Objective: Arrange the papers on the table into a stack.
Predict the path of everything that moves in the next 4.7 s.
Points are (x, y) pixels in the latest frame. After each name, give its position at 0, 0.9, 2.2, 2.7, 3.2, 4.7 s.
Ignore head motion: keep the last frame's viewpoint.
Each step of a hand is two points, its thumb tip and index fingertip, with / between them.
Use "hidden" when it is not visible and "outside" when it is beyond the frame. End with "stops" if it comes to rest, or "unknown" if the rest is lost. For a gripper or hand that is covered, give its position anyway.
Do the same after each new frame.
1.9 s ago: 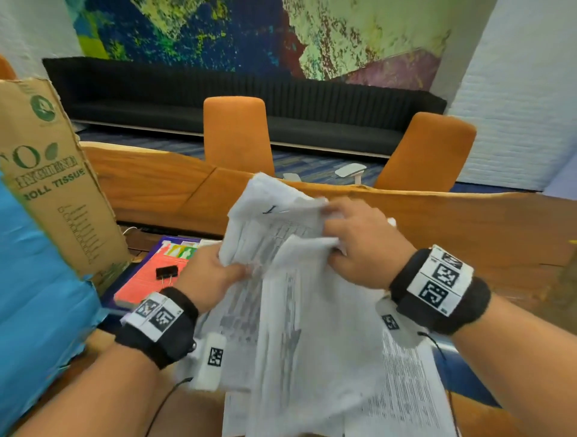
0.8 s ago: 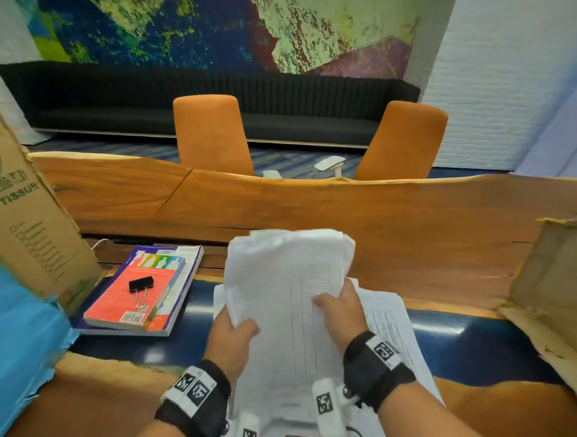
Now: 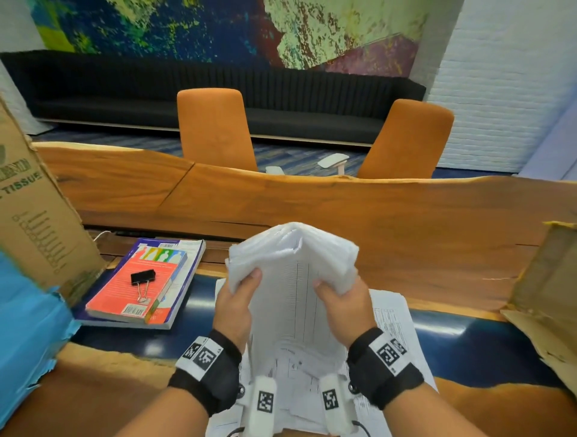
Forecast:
stack of printed papers: (291, 293) (272, 290) (278, 316) (281, 317) (249, 354) (224, 369)
printed paper sheets: (395, 323) (395, 323) (395, 323) (395, 323) (395, 323) (351, 347)
left hand: (265, 269)/(263, 254) (212, 301)/(212, 285) (226, 327)/(234, 310) (227, 316)/(230, 303) (220, 342)/(221, 332) (193, 382)/(194, 374)
right hand: (318, 280)/(320, 266) (368, 299)/(372, 288) (323, 310)/(304, 256) (310, 291)/(302, 298) (284, 350)/(280, 342) (342, 304)/(341, 292)

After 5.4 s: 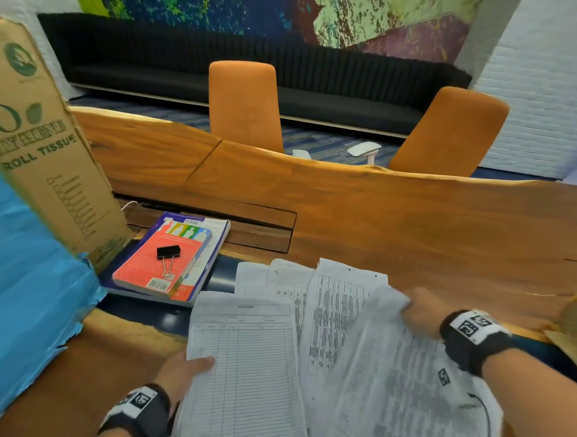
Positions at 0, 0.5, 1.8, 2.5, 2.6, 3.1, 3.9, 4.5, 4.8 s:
stack of printed papers: (243, 368) (219, 385) (231, 361) (232, 354) (232, 355) (232, 353) (201, 362) stops
printed paper sheets: (397, 374) (311, 393) hidden hidden hidden hidden hidden hidden hidden
bunch of loose printed sheets: (320, 311) (320, 311) (324, 324) (306, 324) (306, 324) (301, 326) (300, 330) (288, 328) (315, 339)
left hand: (213, 368)/(214, 360) (206, 337)/(221, 356) (191, 387)/(194, 383) (199, 374)/(202, 369) (198, 374)/(201, 369) (196, 382)/(202, 366) (163, 387)/(169, 377) stops
right hand: (408, 310)/(403, 323) (286, 304)/(276, 309) (336, 282)/(338, 253) (294, 290)/(291, 275) (298, 288)/(295, 285) (286, 287)/(283, 276) (303, 285)/(302, 275) (277, 281)/(268, 274) (309, 296)/(306, 291)

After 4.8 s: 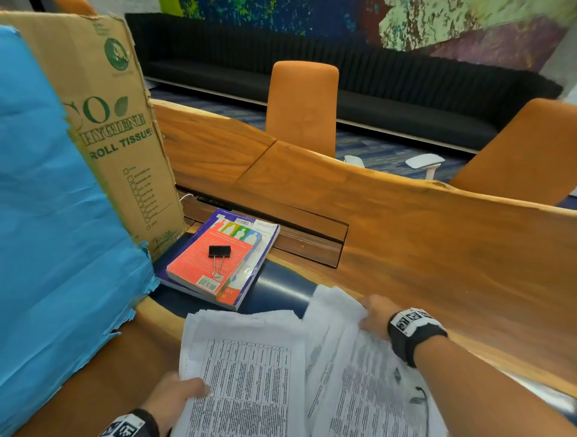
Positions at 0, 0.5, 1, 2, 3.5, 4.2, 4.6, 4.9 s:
stack of printed papers: (243, 377) (266, 378) (321, 391) (341, 403) (354, 398) (381, 327) (386, 342) (368, 340)
bunch of loose printed sheets: (365, 374) outside (404, 411) hidden hidden hidden hidden hidden
left hand: (205, 395)/(212, 386) (235, 353)/(237, 350) (296, 336)/(300, 357) (311, 381)/(303, 381) (290, 402)/(296, 393) (303, 324)/(304, 294) (306, 337)/(305, 307) (305, 336)/(305, 311)
right hand: (360, 322)/(356, 315) (508, 396)/(511, 405) (362, 330)/(363, 325) (392, 397)/(403, 400) (427, 430)/(424, 416) (464, 355)/(461, 329) (491, 362)/(515, 305) (449, 355)/(461, 283)

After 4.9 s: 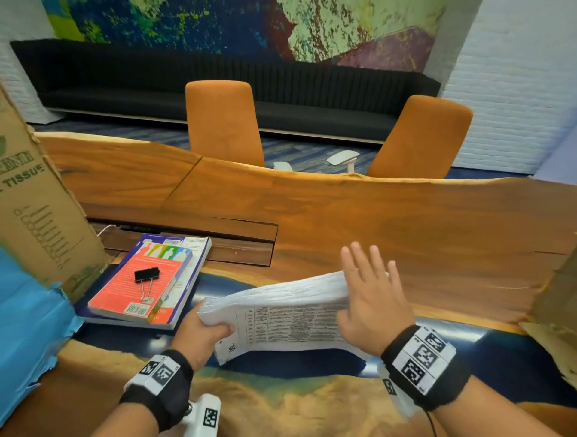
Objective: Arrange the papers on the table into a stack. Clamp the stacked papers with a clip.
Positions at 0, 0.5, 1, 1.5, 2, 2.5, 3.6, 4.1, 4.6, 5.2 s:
stack of printed papers: (284, 317) (281, 323) (282, 299) (297, 296) (295, 311) (292, 385) stops
black binder clip: (147, 275) (147, 275) (147, 275) (147, 275) (147, 275) (147, 275) (155, 273) (213, 315) (270, 349) (276, 354)
left hand: (233, 331)/(232, 309) (231, 328)/(230, 311) (241, 265)/(245, 258) (261, 260)/(259, 238) (249, 268)/(257, 263) (239, 355)/(241, 355) (156, 280)/(154, 267) (210, 301)/(215, 306) (271, 327)/(281, 342) (277, 333)/(285, 349)
right hand: (343, 310)/(345, 251) (286, 296)/(284, 300) (321, 283)/(319, 279) (346, 249)/(346, 238) (343, 278)/(342, 268) (333, 350)/(335, 347) (263, 376)/(270, 325) (274, 358)/(282, 328) (276, 318)/(275, 319) (291, 322)/(293, 321)

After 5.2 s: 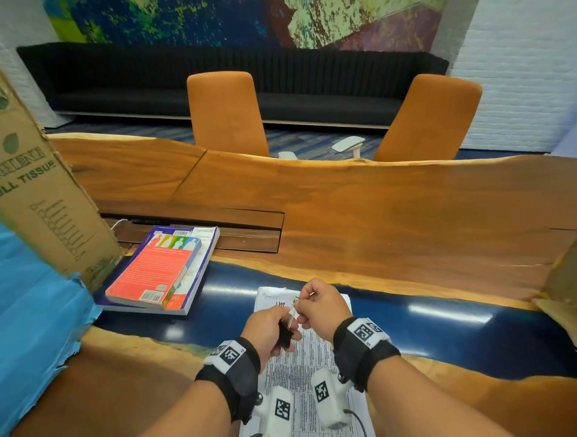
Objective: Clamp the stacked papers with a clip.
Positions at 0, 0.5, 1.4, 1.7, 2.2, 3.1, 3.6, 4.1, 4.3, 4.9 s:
black binder clip: (285, 332) (273, 327) (298, 315) (305, 312) (304, 306) (297, 286) (300, 289) (308, 299) (306, 295) (303, 308)
left hand: (286, 313)/(294, 328) (276, 309)/(283, 318) (295, 313)/(305, 320) (290, 297)/(296, 287) (282, 296)/(280, 301) (284, 293)/(287, 294) (292, 293)/(293, 289) (302, 301)/(299, 299) (299, 295)/(293, 298) (292, 308)/(287, 308)
right hand: (299, 303)/(302, 302) (271, 349)/(282, 342) (295, 301)/(309, 315) (300, 300)/(307, 322) (302, 306)/(308, 317) (302, 294)/(306, 289) (298, 298)/(298, 271) (316, 313)/(316, 313) (310, 291)/(319, 302) (325, 316)/(330, 318)

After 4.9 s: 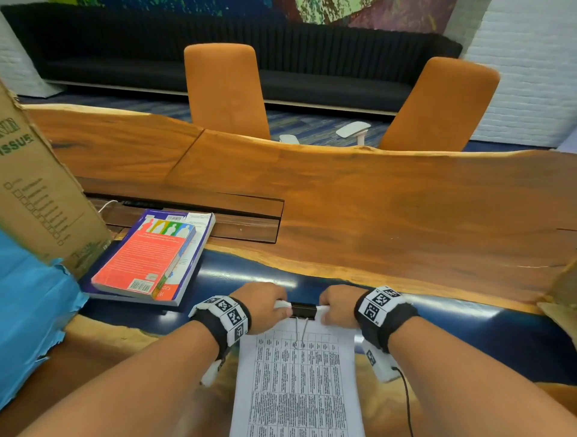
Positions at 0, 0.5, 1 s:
stack of printed papers: (298, 374) (300, 369) (314, 364)
black binder clip: (304, 312) (304, 306) (315, 297)
left hand: (290, 306)/(284, 304) (270, 305)/(262, 296) (265, 312)/(261, 323)
right hand: (324, 315)/(330, 317) (332, 307)/(337, 291) (363, 315)/(364, 320)

